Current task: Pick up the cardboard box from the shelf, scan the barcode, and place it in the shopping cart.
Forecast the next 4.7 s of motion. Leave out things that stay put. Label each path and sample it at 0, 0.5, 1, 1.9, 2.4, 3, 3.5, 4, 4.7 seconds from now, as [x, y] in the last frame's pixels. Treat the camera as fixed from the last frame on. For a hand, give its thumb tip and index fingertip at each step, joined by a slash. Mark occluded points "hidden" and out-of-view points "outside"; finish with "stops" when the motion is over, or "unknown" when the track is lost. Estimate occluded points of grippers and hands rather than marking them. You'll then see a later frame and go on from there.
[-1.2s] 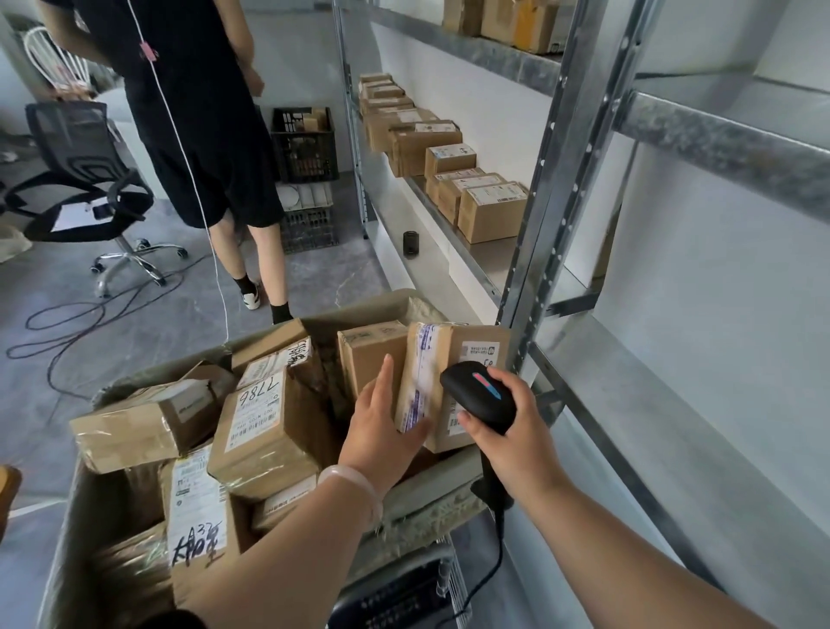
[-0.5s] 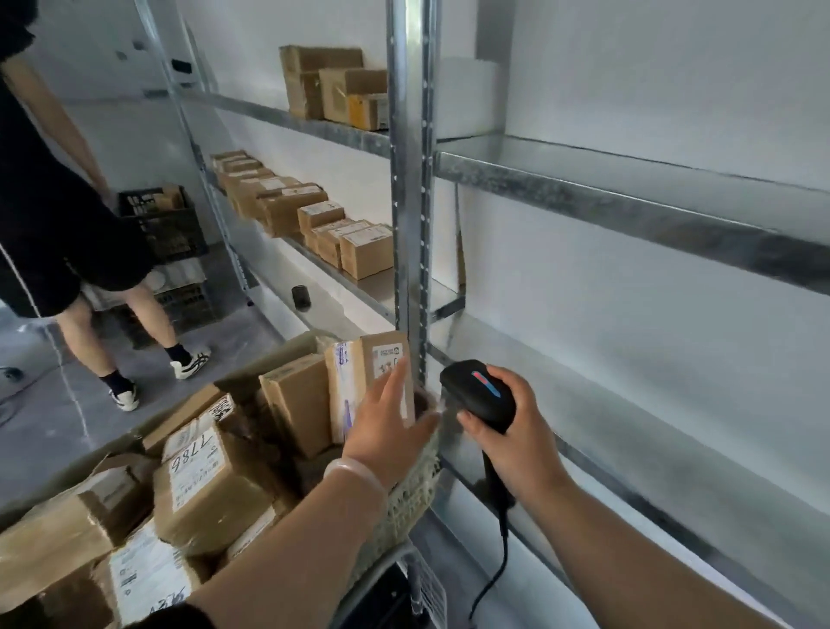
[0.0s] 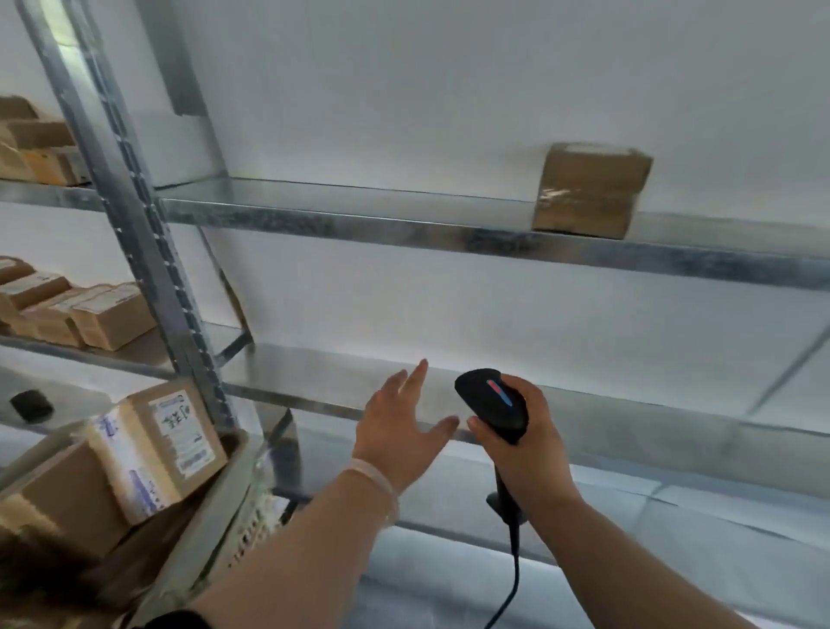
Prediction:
black handheld barcode scanner: [495, 415] [720, 268] [689, 174] [704, 265] [568, 404] [491, 497] [497, 486] [469, 458] outside
small cardboard box with white label: [591, 191] [591, 191] [594, 189] [591, 207] [473, 347] [359, 496] [342, 517] [332, 511] outside
left hand: [452, 412]/[418, 354] [609, 260]/[562, 209] [605, 167]/[558, 135] [575, 241]/[553, 194] [457, 378]/[440, 338] [336, 534]/[304, 483] [316, 553]/[282, 510] [313, 549]/[270, 508] outside
right hand: [470, 421]/[500, 381] [681, 270]/[739, 228] [675, 156]/[716, 131] [658, 270]/[726, 218] [531, 423]/[576, 364] [489, 552]/[459, 453] [486, 540]/[463, 449] [458, 507]/[439, 425] outside

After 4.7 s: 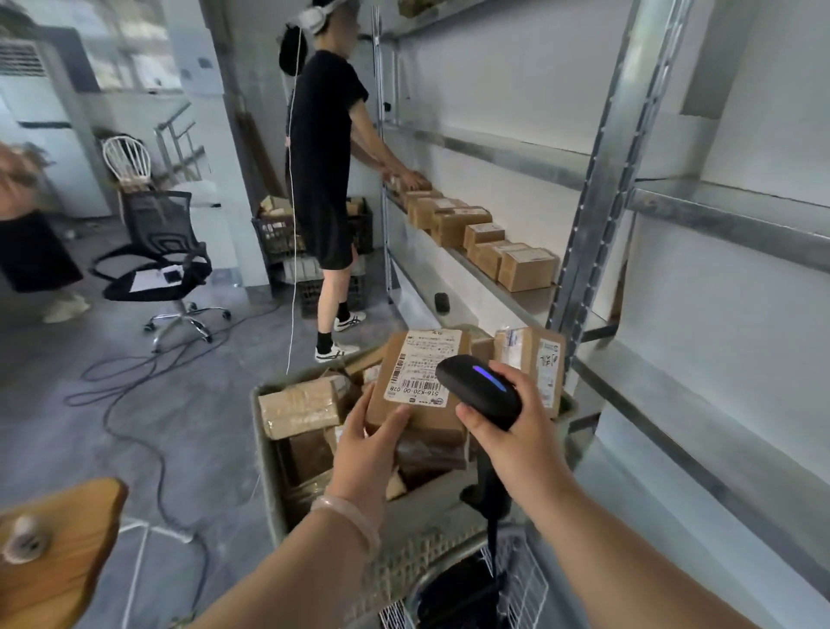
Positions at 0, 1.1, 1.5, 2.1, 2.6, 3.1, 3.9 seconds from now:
black handheld barcode scanner: [482, 399] [427, 349] [562, 399] outside outside outside outside
small cardboard box with white label: [419, 383] [364, 352] [367, 366] hidden hidden hidden hidden
left hand: [407, 406]/[387, 381] [383, 362]/[349, 328] [527, 399]/[515, 343] outside outside outside outside
right hand: [454, 408]/[485, 365] [411, 357]/[429, 325] [533, 406]/[570, 370] outside outside outside outside

